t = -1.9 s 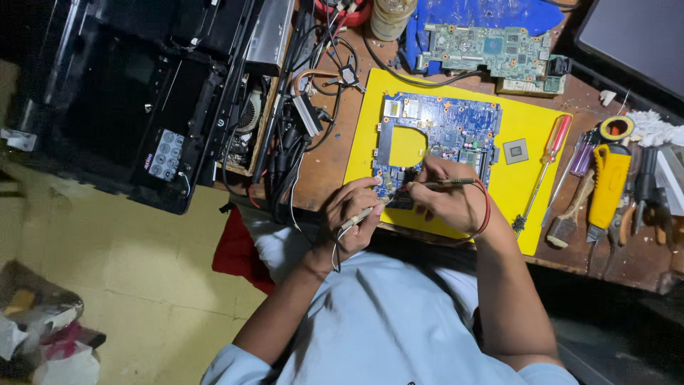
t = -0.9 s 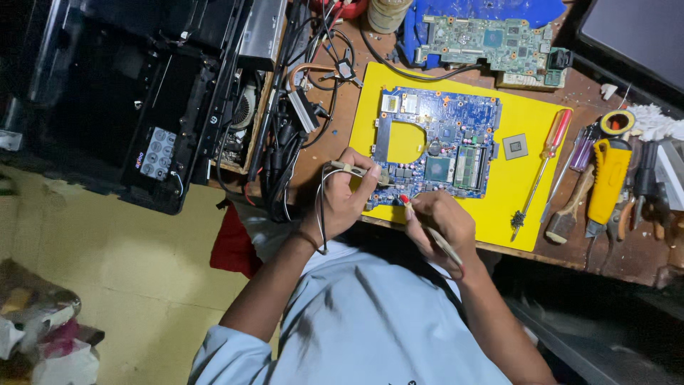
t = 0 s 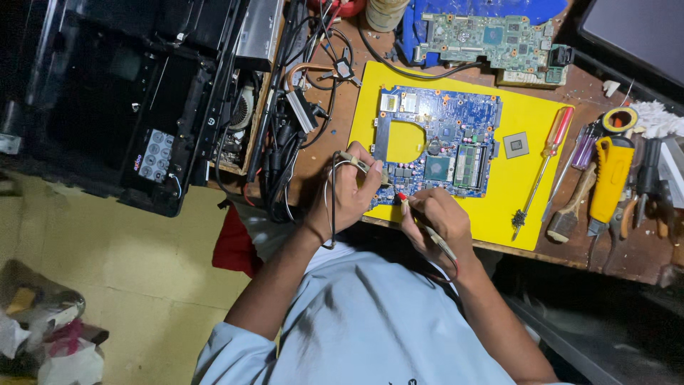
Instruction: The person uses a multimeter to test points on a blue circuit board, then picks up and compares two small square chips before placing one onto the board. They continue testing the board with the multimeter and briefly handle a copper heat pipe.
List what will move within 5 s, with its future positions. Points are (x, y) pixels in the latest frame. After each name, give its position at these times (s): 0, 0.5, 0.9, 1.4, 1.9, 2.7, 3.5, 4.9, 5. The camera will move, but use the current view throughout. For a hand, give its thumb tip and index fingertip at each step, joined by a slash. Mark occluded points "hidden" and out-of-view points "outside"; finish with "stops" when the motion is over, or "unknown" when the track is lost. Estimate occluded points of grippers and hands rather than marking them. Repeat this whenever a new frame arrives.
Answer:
black-lead multimeter probe: (360, 166) (348, 183) (349, 183) (350, 182) (341, 181) (344, 183) (328, 181) (343, 115) (345, 114)
red-tipped multimeter probe: (426, 227) (419, 235) (417, 234) (416, 234) (413, 236) (413, 236) (409, 232) (345, 112) (347, 111)
left hand: (376, 161)/(369, 169) (366, 177)/(361, 187) (366, 179)/(361, 189) (368, 178)/(362, 187) (360, 176)/(358, 184) (362, 177)/(360, 187) (348, 174)/(345, 163) (352, 135)/(359, 113) (353, 135)/(359, 114)
right hand: (405, 206)/(412, 206) (396, 217)/(403, 219) (396, 215)/(402, 218) (394, 217)/(401, 217) (393, 217)/(399, 221) (391, 217)/(398, 218) (380, 211)/(379, 179) (511, 147)/(519, 134) (511, 145)/(517, 134)

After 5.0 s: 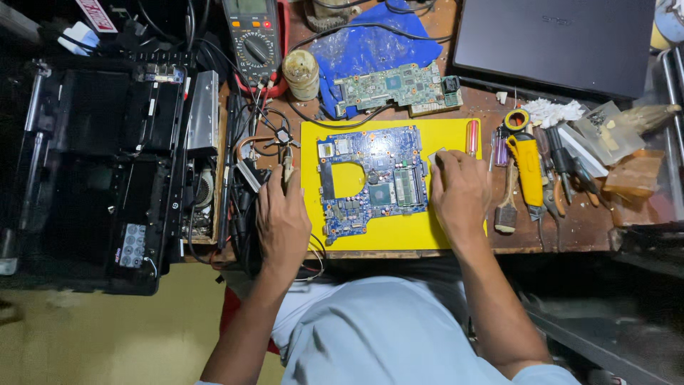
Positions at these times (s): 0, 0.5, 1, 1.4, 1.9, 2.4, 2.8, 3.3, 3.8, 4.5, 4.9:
black-lead multimeter probe: (286, 175) (275, 191) stops
small square chip: (438, 160) (438, 160) (438, 160) (438, 160) (438, 160) (438, 160) (445, 139) (455, 109) stops
copper heat pipe with heatsink: (243, 144) (243, 144) (243, 144) (243, 144) (243, 144) (243, 144) (243, 144) (243, 144) (243, 149) (334, 191) (355, 228)
left hand: (298, 190)/(299, 173) (308, 228)/(319, 211) (330, 196)/(318, 177) (336, 191)/(319, 174) (347, 214)/(325, 187) (344, 213)/(325, 186) (342, 212)/(324, 188) (343, 213)/(323, 189) (265, 181)/(243, 170) (286, 186)/(298, 181) (331, 206)/(340, 206)
right hand: (435, 165)/(438, 154) (416, 177)/(424, 160) (416, 181)/(426, 163) (426, 180)/(430, 166) (425, 181)/(426, 167) (425, 175)/(429, 161) (438, 157)/(440, 142) (445, 125)/(447, 112) (424, 170)/(419, 163) (434, 180)/(427, 168) (408, 222)/(395, 200)

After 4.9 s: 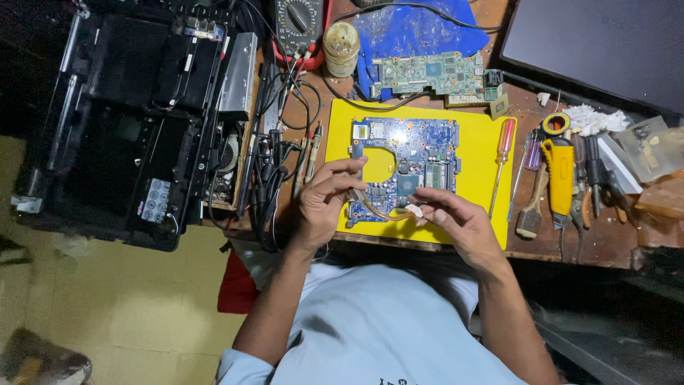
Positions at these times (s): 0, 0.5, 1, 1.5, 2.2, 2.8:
copper heat pipe with heatsink: (374, 213) (367, 217) (366, 213) (363, 205) (365, 205) (357, 208)
left hand: (356, 187)/(366, 188) (343, 186)/(363, 167) (345, 185)/(364, 161) (339, 180)/(366, 156) (340, 183)/(364, 158) (338, 179)/(356, 159)
right hand: (430, 215)/(419, 190) (412, 223)/(416, 185) (408, 217)/(415, 184) (410, 198)/(415, 179) (408, 201)/(413, 179) (401, 216)/(403, 194)

